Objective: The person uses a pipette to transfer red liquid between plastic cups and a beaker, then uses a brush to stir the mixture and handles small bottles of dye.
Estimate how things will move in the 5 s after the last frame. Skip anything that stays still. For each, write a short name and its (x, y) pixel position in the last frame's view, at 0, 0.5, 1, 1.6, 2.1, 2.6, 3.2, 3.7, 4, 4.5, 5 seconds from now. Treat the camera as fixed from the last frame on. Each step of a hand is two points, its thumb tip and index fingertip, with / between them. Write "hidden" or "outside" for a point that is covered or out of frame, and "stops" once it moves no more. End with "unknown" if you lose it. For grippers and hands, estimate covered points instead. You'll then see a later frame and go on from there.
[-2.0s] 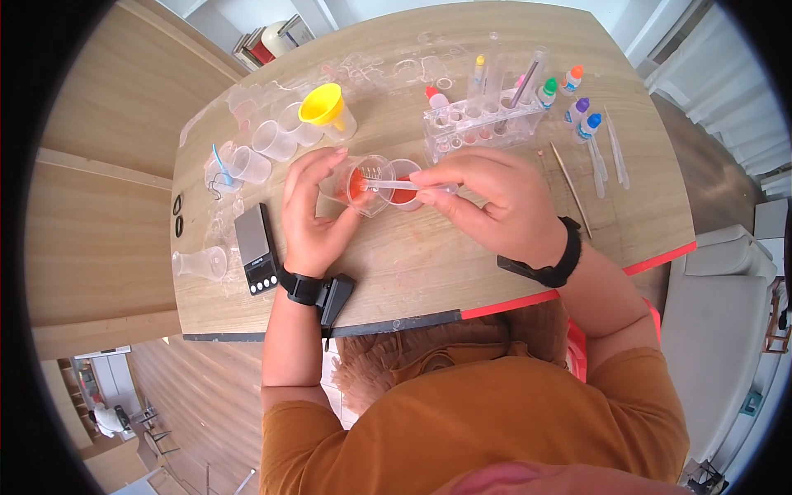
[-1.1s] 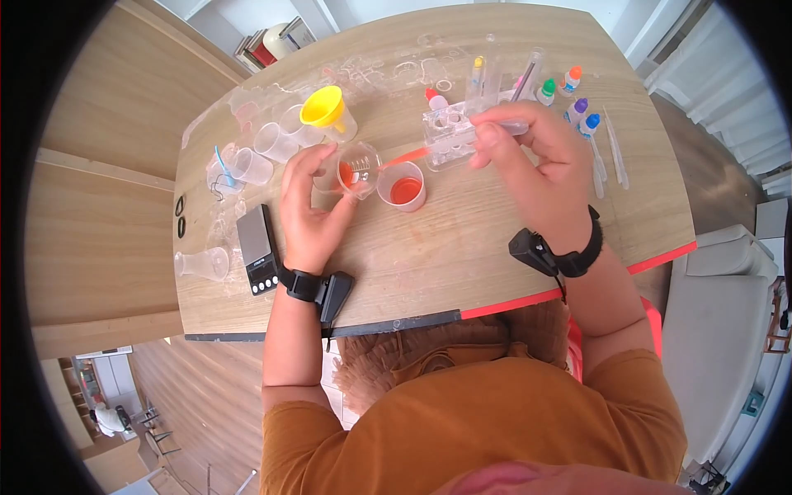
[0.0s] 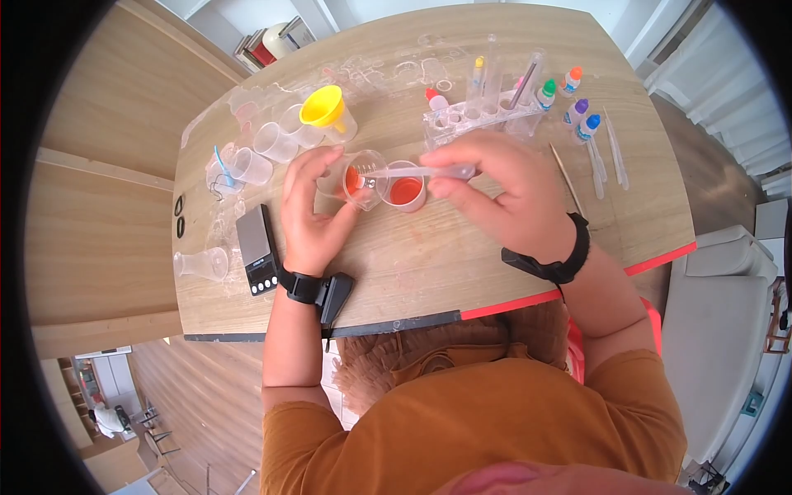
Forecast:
clear plastic pipette: (418, 172) (408, 182) (409, 187) (447, 149) (443, 160) (459, 151) (406, 185) (408, 180) (413, 180) (457, 147) (440, 162)
right hand: (442, 182)/(435, 157) (435, 192)/(421, 172) (431, 198)/(420, 177) (465, 150)/(460, 133) (454, 155)/(457, 145) (474, 146)/(472, 135) (430, 199)/(418, 178) (435, 186)/(424, 173) (436, 188)/(425, 166) (478, 140)/(472, 125) (456, 155)/(459, 143)

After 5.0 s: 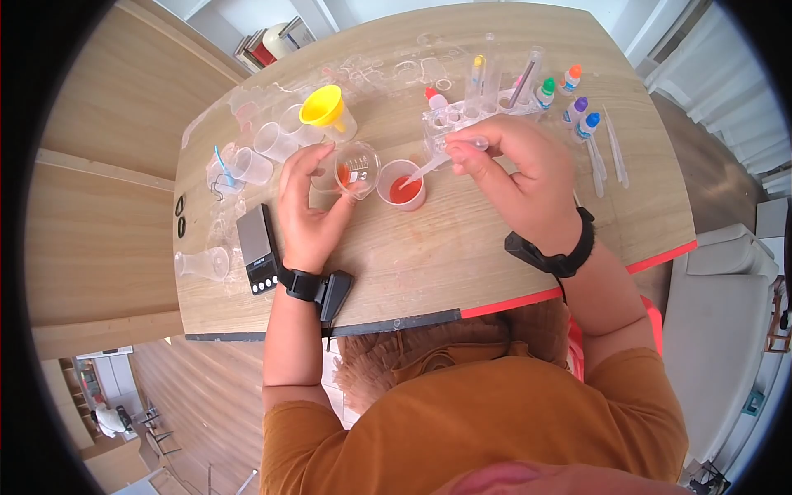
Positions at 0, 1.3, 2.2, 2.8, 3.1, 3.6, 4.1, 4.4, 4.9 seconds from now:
small clear glass beaker: (346, 170) (353, 185) (352, 180) (345, 168) (346, 169) (348, 171) (356, 183) stops
clear plastic pipette: (439, 161) (406, 184) (414, 177) (450, 150) (436, 162) (459, 153) (404, 186) stops
right hand: (455, 154)/(458, 141) (435, 193)/(422, 179) (435, 191)/(427, 169) (468, 146)/(467, 134) (451, 161)/(456, 152) (473, 149)/(478, 138) (425, 200)/(416, 179) (434, 196)/(420, 178) (426, 197)/(419, 180)

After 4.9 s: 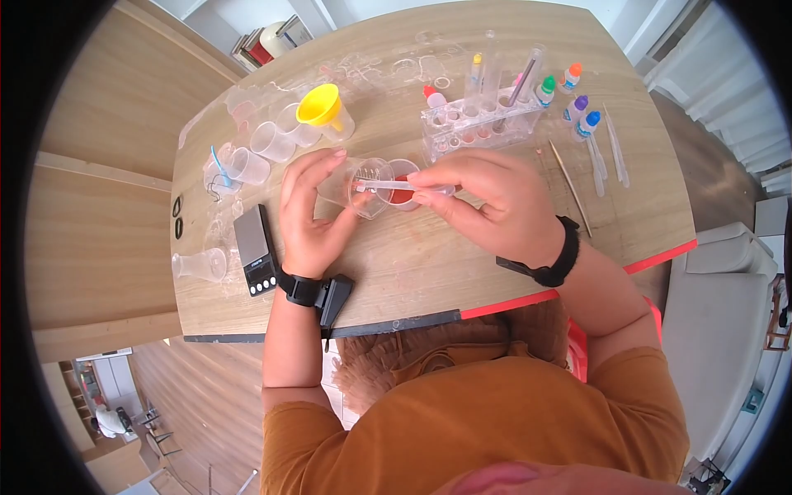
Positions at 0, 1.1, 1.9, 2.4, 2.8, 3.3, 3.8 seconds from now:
small clear glass beaker: (356, 184) (355, 185) (356, 185) (346, 173) stops
clear plastic pipette: (405, 186) (405, 188) (406, 188) (430, 155) (455, 146) (446, 154) (454, 154)
left hand: (364, 194)/(342, 155) (367, 195)/(342, 154) (367, 195)/(342, 154) (356, 186)/(332, 148) stops
right hand: (426, 198)/(419, 180) (426, 203)/(416, 180) (420, 204)/(416, 182) (451, 165)/(449, 141) (473, 141)/(475, 125) (458, 152)/(468, 142) (467, 158)/(471, 140)

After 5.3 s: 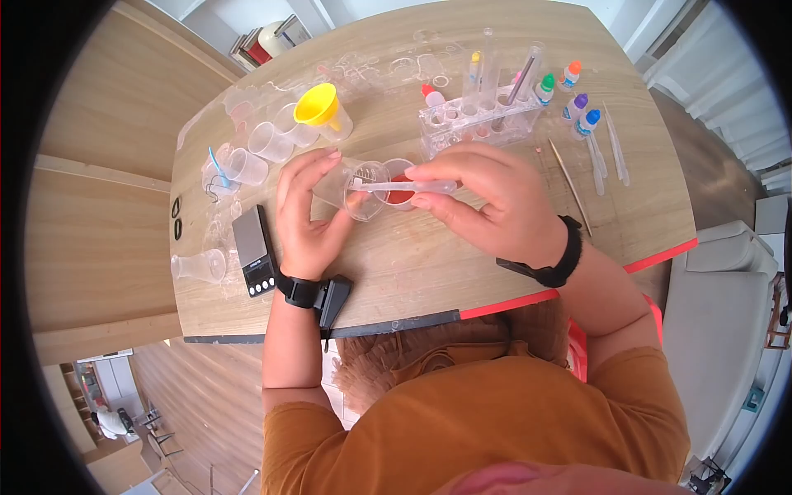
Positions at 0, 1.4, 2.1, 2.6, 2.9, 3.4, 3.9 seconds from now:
small clear glass beaker: hidden (347, 182) (338, 177) (348, 184) (347, 184) (334, 171) (337, 173)
clear plastic pipette: (403, 186) (412, 186) (410, 181) (402, 185) (409, 177) (453, 145) (440, 157)
right hand: (419, 202)/(415, 177) (428, 194)/(426, 176) (432, 187)/(429, 171) (425, 198)/(417, 183) (429, 189)/(423, 169) (481, 138)/(487, 124) (453, 155)/(468, 146)

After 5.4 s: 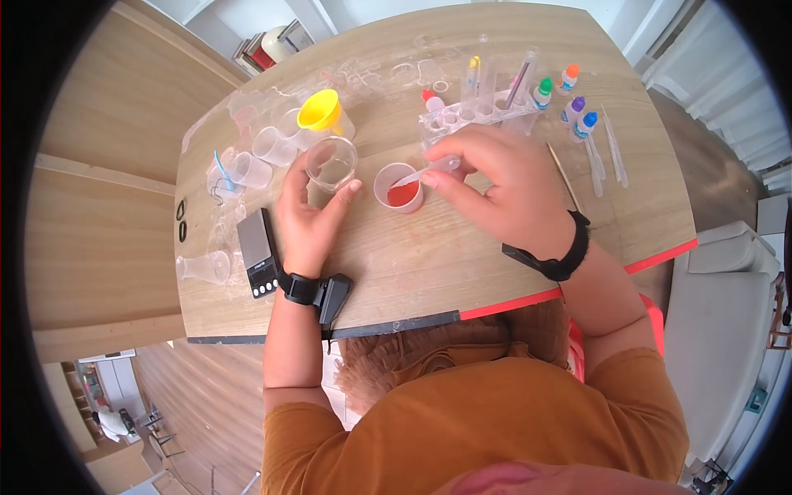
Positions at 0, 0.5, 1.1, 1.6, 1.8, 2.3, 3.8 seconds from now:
small clear glass beaker: (330, 171) (327, 166) (309, 168) (298, 165) (297, 169) (285, 162) (290, 143)
clear plastic pipette: (424, 173) (422, 177) (428, 170) (423, 176) (448, 178) (407, 189) (407, 189)
thin paintbrush: (566, 181) (566, 181) (566, 181) (566, 181) (567, 182) (571, 186) (395, 149)
left hand: (354, 185)/(323, 148) (352, 181)/(324, 148) (325, 174)/(303, 144) (308, 170)/(295, 142) (307, 171)/(295, 142) (275, 171)/(292, 142) (252, 164)/(296, 118)
right hand: (434, 177)/(441, 161) (430, 188)/(428, 164) (447, 174)/(445, 155) (433, 183)/(430, 149) (504, 195)/(506, 154) (584, 216)/(591, 213) (425, 187)/(399, 176)

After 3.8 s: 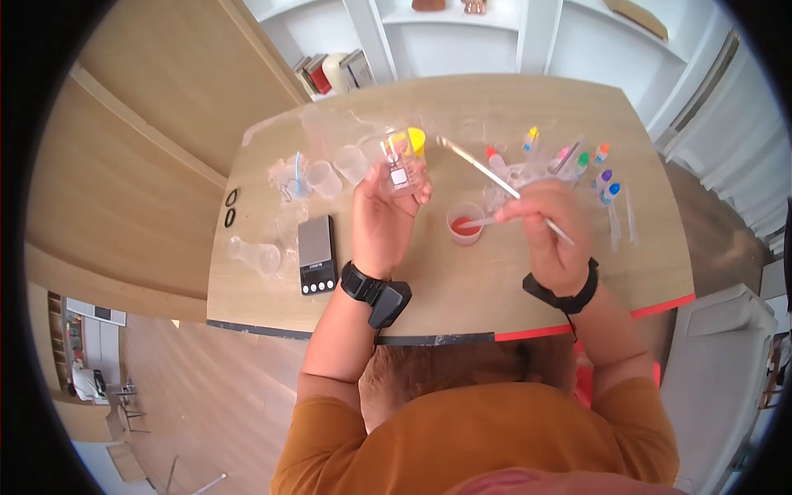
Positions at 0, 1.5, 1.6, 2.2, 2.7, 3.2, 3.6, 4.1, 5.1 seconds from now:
small clear glass beaker: (400, 163) (420, 171) (420, 172) (423, 173) (425, 174) (428, 175) (424, 173) (425, 171) (433, 178)
thin paintbrush: (505, 187) (491, 225) (491, 211) (489, 210) (481, 227) (492, 217) (485, 233) (489, 216) (501, 208)
left hand: (366, 170)/(406, 145) (394, 178)/(422, 154) (395, 180)/(426, 155) (396, 179)/(427, 156) (402, 180)/(420, 153) (407, 183)/(427, 155) (398, 178)/(422, 153) (397, 180)/(425, 157) (398, 177)/(434, 163)
right hand: (515, 217)/(502, 205) (494, 243)/(487, 238) (500, 234)/(493, 228) (497, 235)/(490, 227) (493, 248)/(486, 245) (500, 237)/(492, 231) (495, 249)/(485, 246) (502, 237)/(495, 234) (504, 230)/(499, 223)

